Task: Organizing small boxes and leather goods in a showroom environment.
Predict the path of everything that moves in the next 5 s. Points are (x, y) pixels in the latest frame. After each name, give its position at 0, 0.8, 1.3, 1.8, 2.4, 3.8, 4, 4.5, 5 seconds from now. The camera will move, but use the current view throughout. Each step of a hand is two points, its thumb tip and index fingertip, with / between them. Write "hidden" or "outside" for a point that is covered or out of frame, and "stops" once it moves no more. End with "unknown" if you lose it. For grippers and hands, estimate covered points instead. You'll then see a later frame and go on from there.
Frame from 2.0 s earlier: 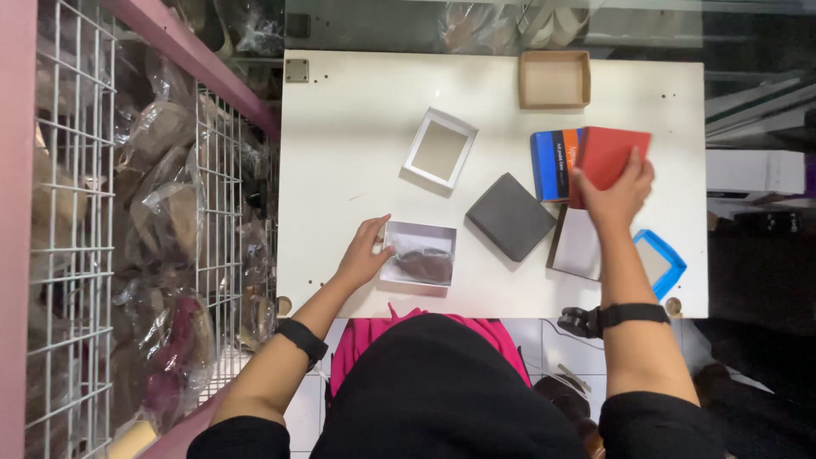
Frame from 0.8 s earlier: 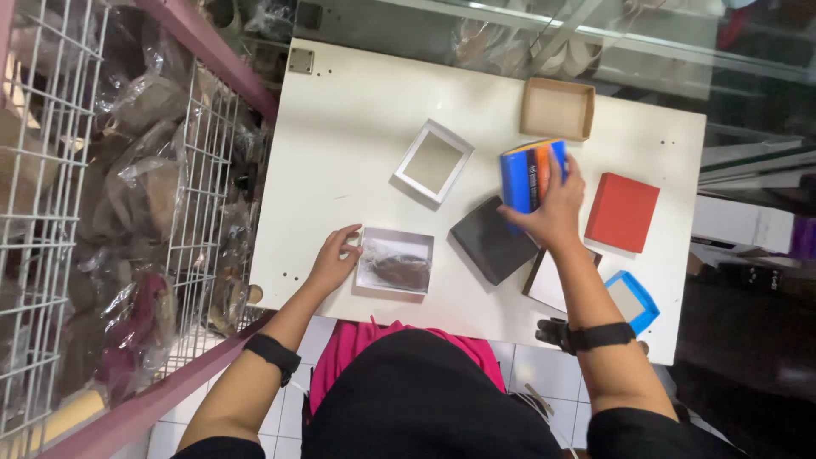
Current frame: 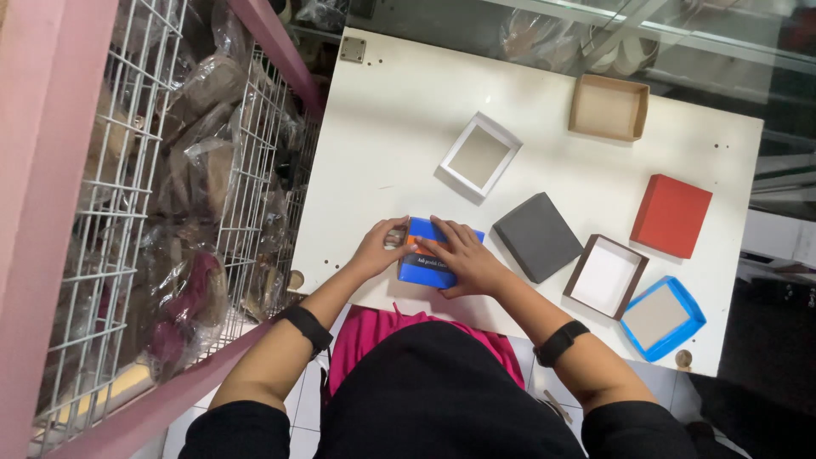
left hand: (412, 246)/(407, 218) (418, 261)/(404, 245) (417, 263)/(406, 252) (417, 265)/(403, 248) (422, 269)/(409, 219) (413, 257)/(408, 238) (402, 276)/(406, 256) (402, 272)/(407, 260) (400, 274)/(408, 263)
right hand: (447, 295)/(417, 238) (431, 296)/(420, 227) (426, 289)/(415, 221) (424, 292)/(417, 217) (428, 291)/(419, 220) (427, 287)/(423, 215) (426, 288)/(419, 219) stops

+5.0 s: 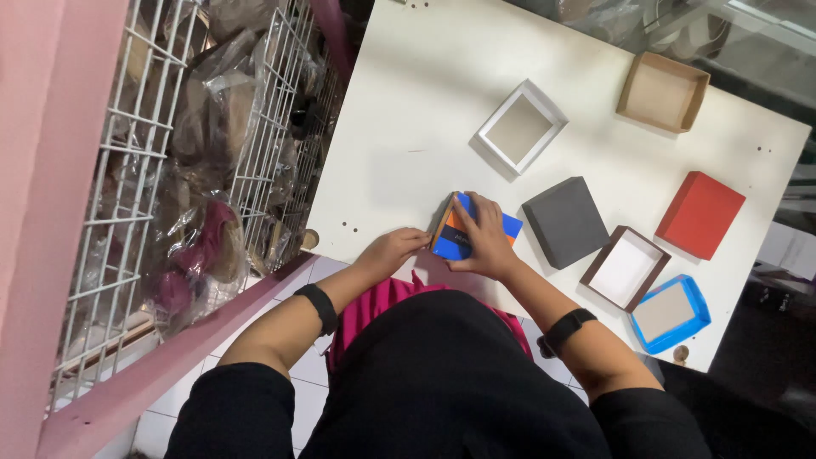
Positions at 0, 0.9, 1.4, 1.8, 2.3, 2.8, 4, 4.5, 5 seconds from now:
blue box lid with orange and black stripes: (476, 231) (482, 232) (486, 234) (484, 241) (509, 265) (662, 379) outside outside outside
left hand: (419, 248)/(428, 237) (426, 247)/(433, 238) (432, 246)/(438, 239) (459, 239)/(448, 212) (490, 264)/(485, 228) (656, 375)/(649, 330) outside outside outside
right hand: (450, 266)/(454, 197) (454, 269)/(461, 198) (455, 269)/(464, 198) (514, 251)/(529, 238) (549, 285)/(551, 264) (708, 400)/(702, 362) outside outside outside

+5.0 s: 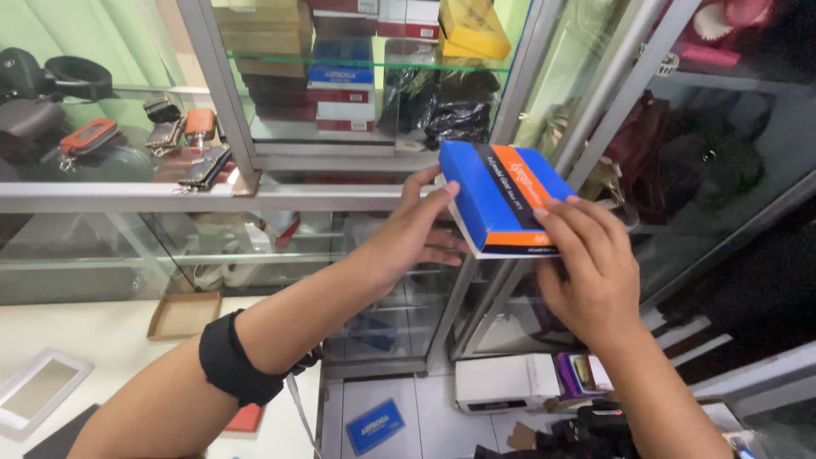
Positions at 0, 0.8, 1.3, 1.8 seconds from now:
blue box lid with orange and black stripes: (507, 198) outside outside outside
white box base holding a plastic-wrapped leather item: (502, 217) outside outside hidden
left hand: (454, 190)/(441, 173) (422, 18)/outside outside outside
right hand: (547, 253)/(540, 213) outside outside outside

